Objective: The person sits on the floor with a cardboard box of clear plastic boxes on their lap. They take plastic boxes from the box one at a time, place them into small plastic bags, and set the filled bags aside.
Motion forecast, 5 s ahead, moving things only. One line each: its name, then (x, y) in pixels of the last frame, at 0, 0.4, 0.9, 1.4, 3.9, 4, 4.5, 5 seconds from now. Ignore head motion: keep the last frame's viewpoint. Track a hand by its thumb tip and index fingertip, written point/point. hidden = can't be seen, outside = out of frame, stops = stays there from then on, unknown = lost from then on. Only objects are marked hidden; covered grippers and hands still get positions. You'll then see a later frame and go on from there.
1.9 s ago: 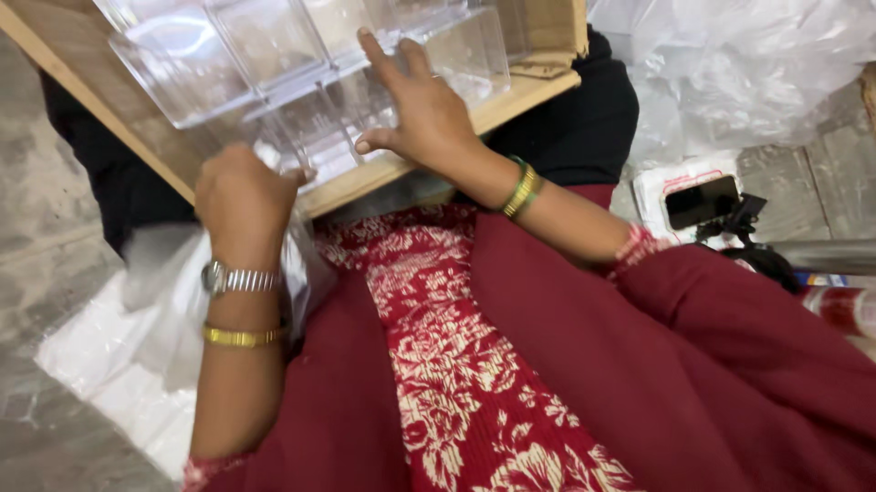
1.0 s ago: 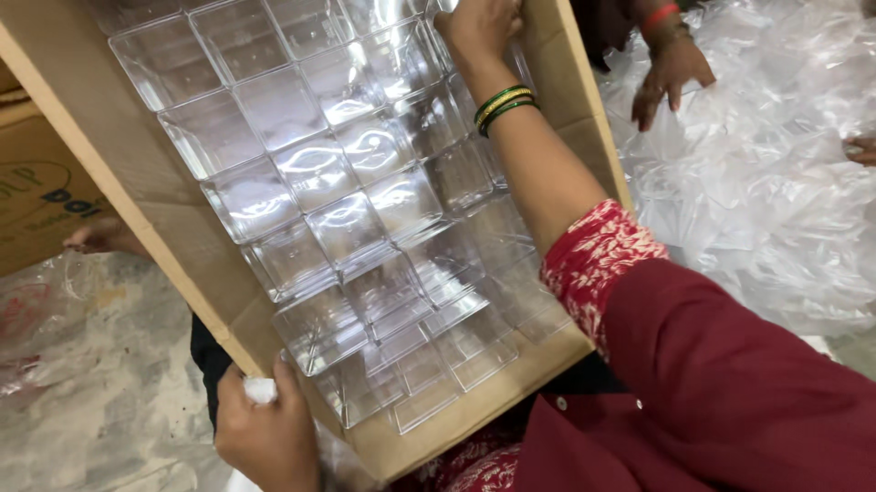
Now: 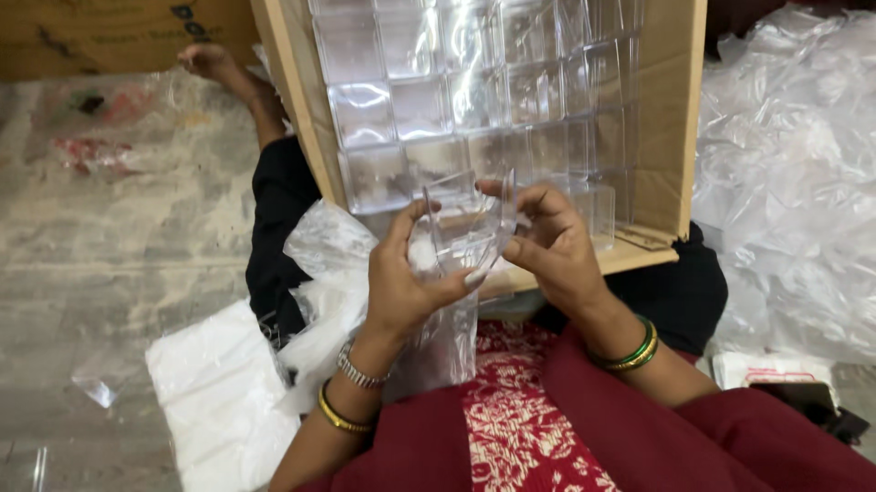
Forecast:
bunch of small plastic bags: (363, 301) (365, 321) (378, 331) (379, 334) (336, 328) (338, 330) (357, 320) (388, 365)
clear plastic box: (468, 225) (558, 221) (482, 237) (469, 260) hidden hidden hidden hidden
clear plastic box: hidden hidden hidden hidden outside outside (452, 212) (565, 377)
left hand: (478, 274)/(433, 199) (488, 294)/(443, 213) (472, 269)/(436, 219) (465, 269)/(436, 222) (377, 267)/(361, 237) (378, 266)/(362, 237) (458, 254)/(407, 196) (475, 317)/(466, 246)
right hand: (508, 245)/(511, 203) (554, 225)/(577, 151) (513, 289)/(520, 160) (502, 300)/(495, 193) outside outside (465, 290)/(494, 204) (547, 337)/(550, 190)

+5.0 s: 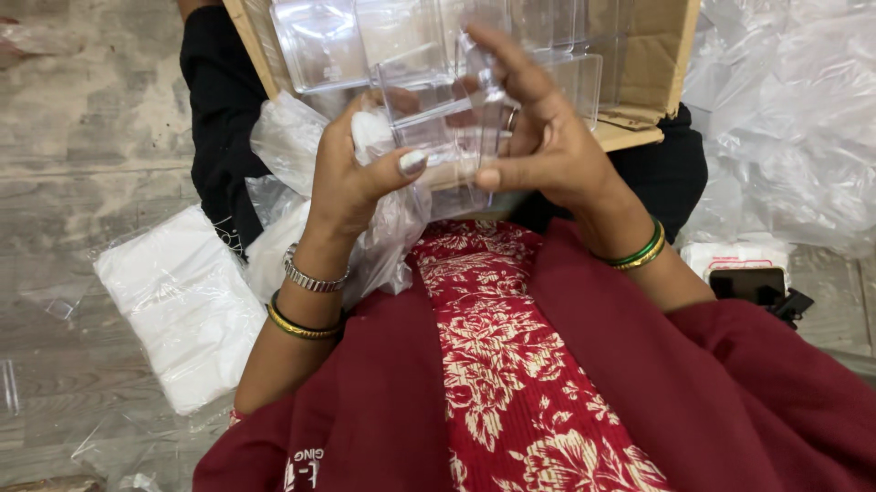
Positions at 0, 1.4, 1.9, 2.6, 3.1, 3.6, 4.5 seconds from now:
bunch of small plastic bags: (342, 212) (346, 189) (316, 193) (337, 175) (281, 197) (273, 208) (326, 207)
clear plastic box: (441, 130) (488, 17) (495, 7) (495, 7) hidden hidden hidden
clear plastic box: hidden hidden hidden (385, 54) (227, 121) (210, 127) (399, 121)
left hand: (415, 162)/(411, 104) (387, 128)/(367, 86) (353, 131)/(331, 97) (413, 134)/(367, 49) (189, 141)/(145, 103) (111, 153)/(229, 85) (340, 124)/(368, 83)
right hand: (482, 181)/(484, 34) (465, 66)/outside unknown

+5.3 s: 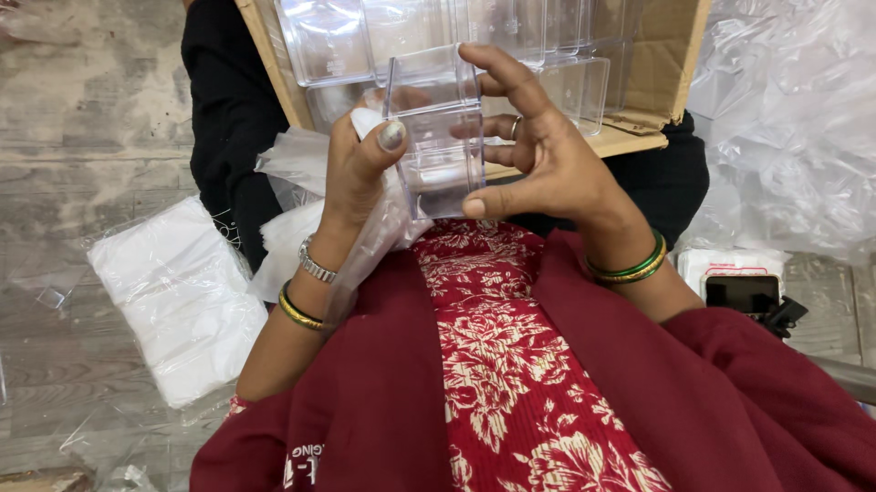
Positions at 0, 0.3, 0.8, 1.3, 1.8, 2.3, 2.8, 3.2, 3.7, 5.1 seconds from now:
bunch of small plastic bags: (349, 212) (332, 200) (359, 184) (382, 192) (353, 213) (359, 182) (353, 182) (371, 176) (387, 174) (414, 165)
clear plastic box: (435, 130) (431, 106) hidden hidden hidden hidden hidden hidden hidden hidden
clear plastic box: hidden hidden hidden hidden (478, 128) (474, 140) (519, 172) (526, 232) (757, 127) hidden
small translucent plastic bag: hidden hidden hidden (439, 146) (418, 255) (489, 170) (516, 227) (534, 254) (756, 121) hidden
left hand: (395, 131)/(427, 101) (396, 81)/(402, 69) (387, 94)/(328, 7) (356, 107)/(358, 111) (376, 215)/(369, 208) (423, 96)/(423, 97) (467, 133)/(475, 122) (483, 149)/(477, 175) (437, 121)/(406, 61) (430, 84)/(412, 54)
right hand: (470, 216)/(479, 55) (447, 192)/(497, 35) (440, 125)/(467, 56) (504, 123)/(500, 104) (518, 310)/(510, 304) (512, 111)/(499, 101) (556, 140)/(512, 105) (530, 172)/(525, 144) (766, 143)/(795, 141) (444, 90)/(453, 69)

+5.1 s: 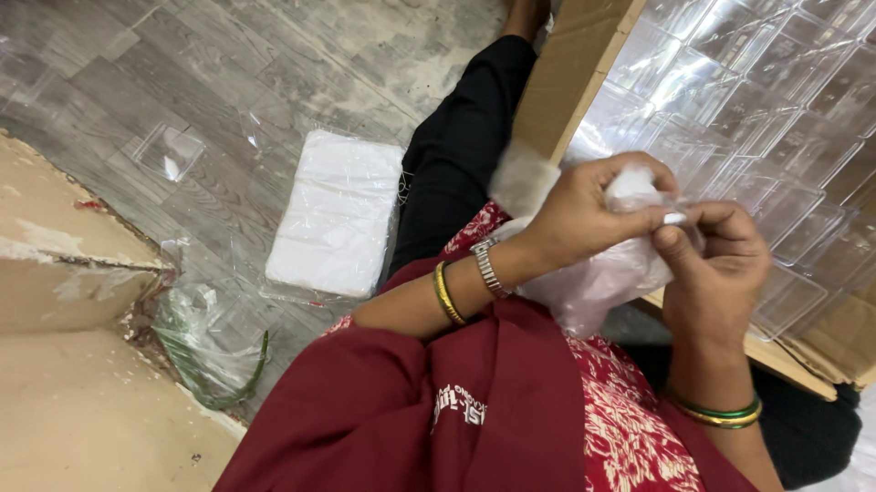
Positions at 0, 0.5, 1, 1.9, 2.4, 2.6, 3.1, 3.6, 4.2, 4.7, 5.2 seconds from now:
bunch of small plastic bags: (595, 260) (598, 265) (566, 297) (602, 287) (573, 249) (579, 264) (616, 276) (620, 269) (605, 266) (604, 258) (598, 242)
clear plastic box: hidden hidden hidden hidden (677, 339) (683, 403) outside hidden hidden hidden hidden
small translucent plastic bag: (643, 246) (652, 264) (678, 296) (722, 231) (650, 344) (682, 405) outside hidden hidden hidden hidden
small translucent plastic bag: hidden hidden hidden hidden hidden hidden hidden hidden (684, 233) (702, 240) (720, 192)
left hand: (662, 217)/(666, 187) (678, 229)/(669, 207) (622, 257)/(619, 250) (703, 228)/(737, 197) (692, 269)/(678, 275) (699, 297)/(666, 297) (672, 206)/(677, 191) (656, 216)/(659, 189) (675, 200)/(665, 188) (675, 168)/(674, 170) (667, 163)/(654, 157)
right hand: (669, 228)/(688, 219) (729, 237)/(752, 241) (807, 306)/(788, 302) (817, 272)/(842, 246) (710, 344)/(706, 307) (674, 391)/(665, 346) outside unknown

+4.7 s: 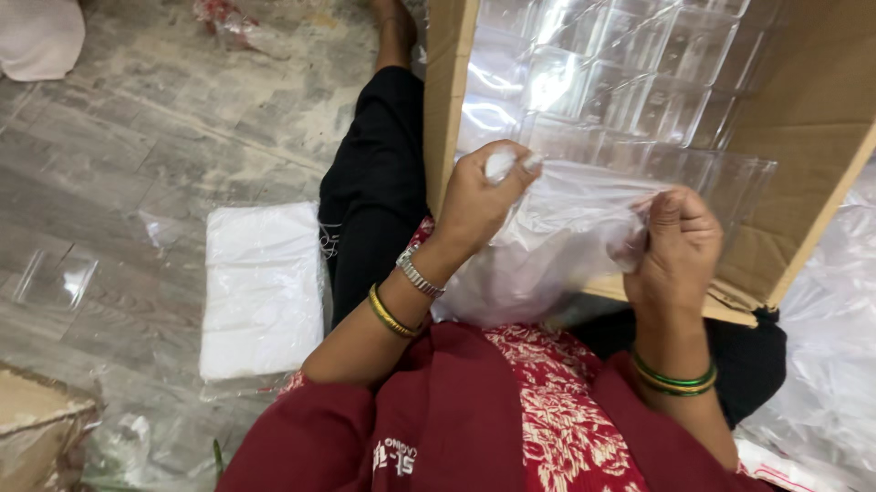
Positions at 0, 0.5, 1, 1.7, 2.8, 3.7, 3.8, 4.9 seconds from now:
bunch of small plastic bags: (506, 260) (508, 240) (505, 252) (490, 291) (536, 267) (520, 298) (519, 300) (520, 261)
clear plastic box: hidden hidden (668, 251) (633, 333) hidden hidden hidden hidden
clear plastic box: hidden hidden hidden hidden (677, 256) (677, 256) (677, 256) (652, 252)
small translucent plastic bag: (582, 219) (593, 166) (546, 126) (614, 331) hidden hidden hidden hidden
small translucent plastic bag: hidden hidden hidden hidden hidden (566, 271) (567, 280) (657, 211)
left hand: (537, 162)/(539, 164) (542, 153)/(531, 149) (533, 169)/(531, 145) (600, 245)/(589, 241) (576, 210)/(567, 176) (557, 242)/(542, 231) (558, 247)/(542, 239) (615, 221)/(612, 205)
right hand: (664, 200)/(645, 210) (637, 147)/(653, 125) (630, 152)/(629, 131) (613, 310)/(578, 282) (795, 292)/(822, 293) (607, 259)/(596, 263) (613, 268)/(598, 277) (691, 260)/(690, 229)

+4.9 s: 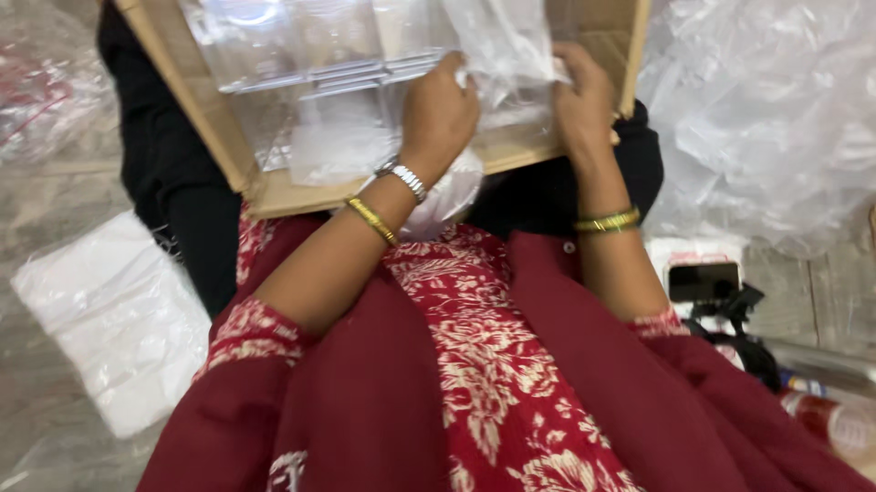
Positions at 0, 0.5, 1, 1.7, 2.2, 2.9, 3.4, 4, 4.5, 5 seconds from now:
bunch of small plastic bags: (397, 164) (473, 178) (359, 167) (62, 306) (104, 279) (250, 221) (208, 264) (213, 272) (269, 237) (290, 270)
clear plastic box: (520, 96) (600, 120) (683, 78) hidden hidden hidden hidden hidden hidden hidden
small translucent plastic bag: (506, 48) (603, 90) (677, 73) hidden hidden hidden hidden hidden hidden hidden
clear wrapper with red print: (41, 96) (41, 96) (41, 96) (41, 96) outside (395, 158) (355, 271) (451, 282) (407, 234) (423, 248)
left hand: (469, 78)/(461, 61) (558, 96)/(565, 102) (377, 60)/(370, 63) (73, 185)/outside (69, 156)/(67, 170) (379, 313)/(384, 303) (243, 220)/(243, 193) (323, 238)/(330, 223) (332, 215)/(325, 182) (395, 181)/(387, 162)
right hand: (558, 88)/(546, 55) (583, 108)/(573, 73) (673, 99)/(651, 67) (748, 125)/(764, 130) (655, 42)/(666, 29) (488, 109)/(480, 38) (449, 293)/(433, 289) (487, 351)/(471, 317) (449, 187)/(411, 207) (424, 166)/(402, 201)

